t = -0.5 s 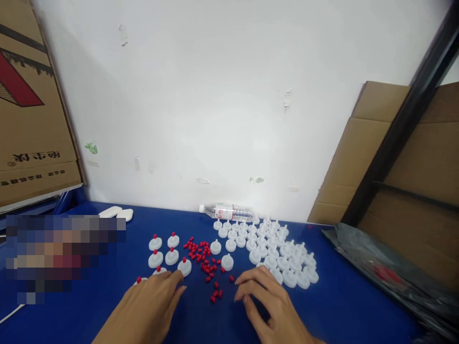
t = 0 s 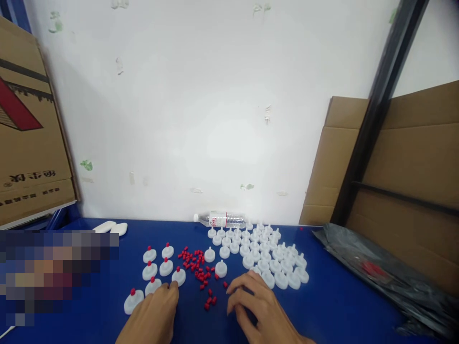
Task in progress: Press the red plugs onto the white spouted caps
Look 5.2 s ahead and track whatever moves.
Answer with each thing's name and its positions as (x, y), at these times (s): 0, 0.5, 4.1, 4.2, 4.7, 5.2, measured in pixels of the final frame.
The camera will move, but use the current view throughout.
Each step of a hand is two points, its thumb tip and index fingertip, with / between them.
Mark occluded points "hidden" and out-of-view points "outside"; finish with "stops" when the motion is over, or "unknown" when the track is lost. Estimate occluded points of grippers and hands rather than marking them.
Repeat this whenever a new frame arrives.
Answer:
white spouted cap: (221, 269) (218, 271) (204, 288) (191, 283) (177, 292) (181, 288)
left hand: (168, 305)/(175, 295) (181, 277)/(189, 280) (197, 277)/(197, 277) (192, 277)/(190, 275) (179, 277)/(181, 287) (178, 280)/(190, 270)
right hand: (242, 301)/(231, 315) (221, 282)/(214, 267) (218, 319)/(212, 295) (223, 302)/(215, 290) (227, 279)/(221, 266) (226, 277)/(224, 243)

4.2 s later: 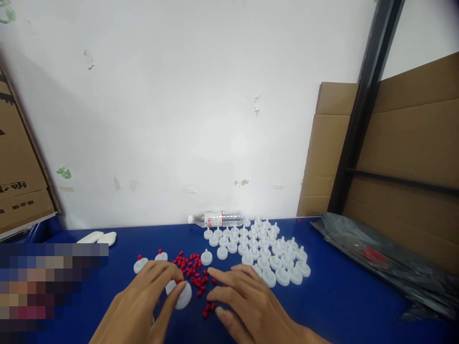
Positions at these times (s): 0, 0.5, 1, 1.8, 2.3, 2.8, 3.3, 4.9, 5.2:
white spouted cap: (183, 294) (169, 304) (173, 297) stops
white spouted cap: (222, 252) (222, 252) (222, 252) (229, 269) (232, 271) (228, 277) (220, 293) (178, 324) (167, 328)
left hand: (184, 287)/(183, 284) (172, 287)/(174, 297) (171, 290)/(185, 277) (198, 314)/(207, 305) (194, 309)/(204, 311) (194, 305)/(203, 309) (193, 295)/(212, 294) (172, 314)/(177, 311) (202, 324)/(216, 310)
right hand: (219, 313)/(209, 299) (224, 283)/(217, 270) (223, 281)/(218, 245) (230, 275)/(228, 264) (229, 279)/(222, 268) (229, 285)/(216, 265) (219, 305)/(209, 282) (247, 260)/(245, 261) (247, 286)/(249, 276)

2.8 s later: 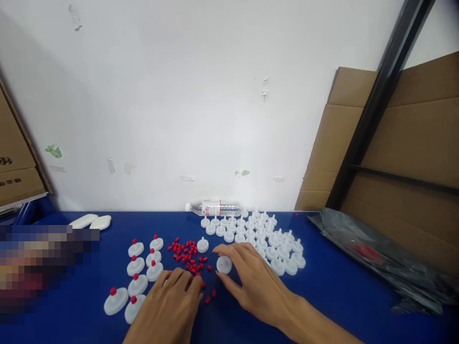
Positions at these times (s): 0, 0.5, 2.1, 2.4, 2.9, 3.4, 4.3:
white spouted cap: (224, 265) (215, 280) (172, 307) (162, 315) stops
white spouted cap: (251, 263) (251, 263) (251, 263) (249, 267) (237, 264) (228, 285) (226, 290)
left hand: (189, 290)/(198, 293) (188, 281)/(208, 280) (166, 297)/(172, 295) (196, 308)/(211, 294) (199, 294)/(212, 291) (201, 296)/(216, 284) (201, 292)/(218, 296)
right hand: (224, 273)/(213, 253) (214, 292)/(205, 269) (244, 249)/(242, 250) (243, 274)/(244, 264) (240, 274)/(227, 257) (230, 296)/(219, 275) (237, 301)/(231, 314)

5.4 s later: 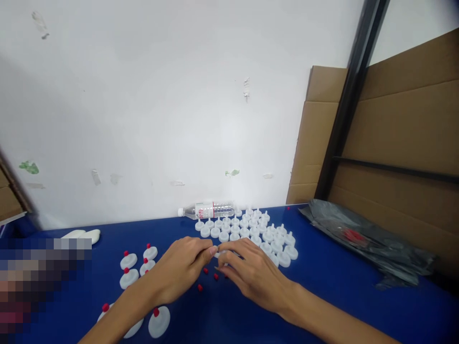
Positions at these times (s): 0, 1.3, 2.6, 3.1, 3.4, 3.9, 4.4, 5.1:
white spouted cap: (219, 254) (227, 261) stops
white spouted cap: hidden hidden (218, 260) (223, 251) (219, 254) (204, 246) (218, 261) (220, 262)
small red plug: hidden hidden hidden (223, 270) (216, 266) (206, 262) hidden hidden
left hand: (217, 246)/(203, 269) (196, 237)/(199, 239) (217, 264)/(226, 244) (219, 266)/(226, 236) (231, 271)/(233, 240) (219, 244)/(219, 243) (229, 252)/(234, 255) (238, 309)/(245, 252)
right hand: (223, 267)/(220, 268) (226, 275)/(227, 279) (230, 258)/(226, 260) (225, 273)/(221, 269) (232, 269)/(219, 268) (220, 280)/(213, 271) (220, 273)/(220, 238) (221, 269)/(214, 248)

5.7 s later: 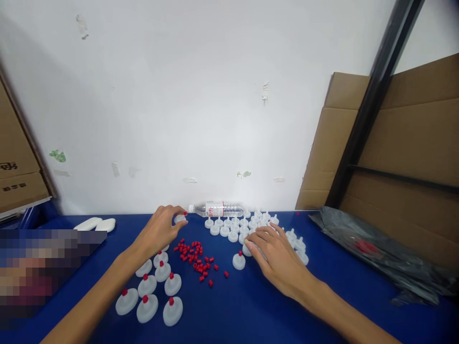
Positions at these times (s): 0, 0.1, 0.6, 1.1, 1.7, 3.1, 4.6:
white spouted cap: (180, 220) (178, 222) (177, 233) stops
white spouted cap: (247, 250) (247, 250) (251, 249) (248, 248) (242, 250) (189, 227) (189, 233)
small red plug: (185, 214) (182, 217) hidden hidden (175, 227) stops
left hand: (186, 219)/(185, 215) (183, 224)/(183, 220) (183, 230)/(184, 231) (191, 225)/(191, 228) (232, 247)/(239, 247) (186, 225)/(191, 229) (235, 249)/(245, 250)
right hand: (251, 242)/(244, 247) (248, 246)/(244, 254) (246, 251)/(248, 248) (248, 254)/(239, 243) (246, 260)/(239, 240) (254, 240)/(249, 237) (247, 260)/(239, 240)

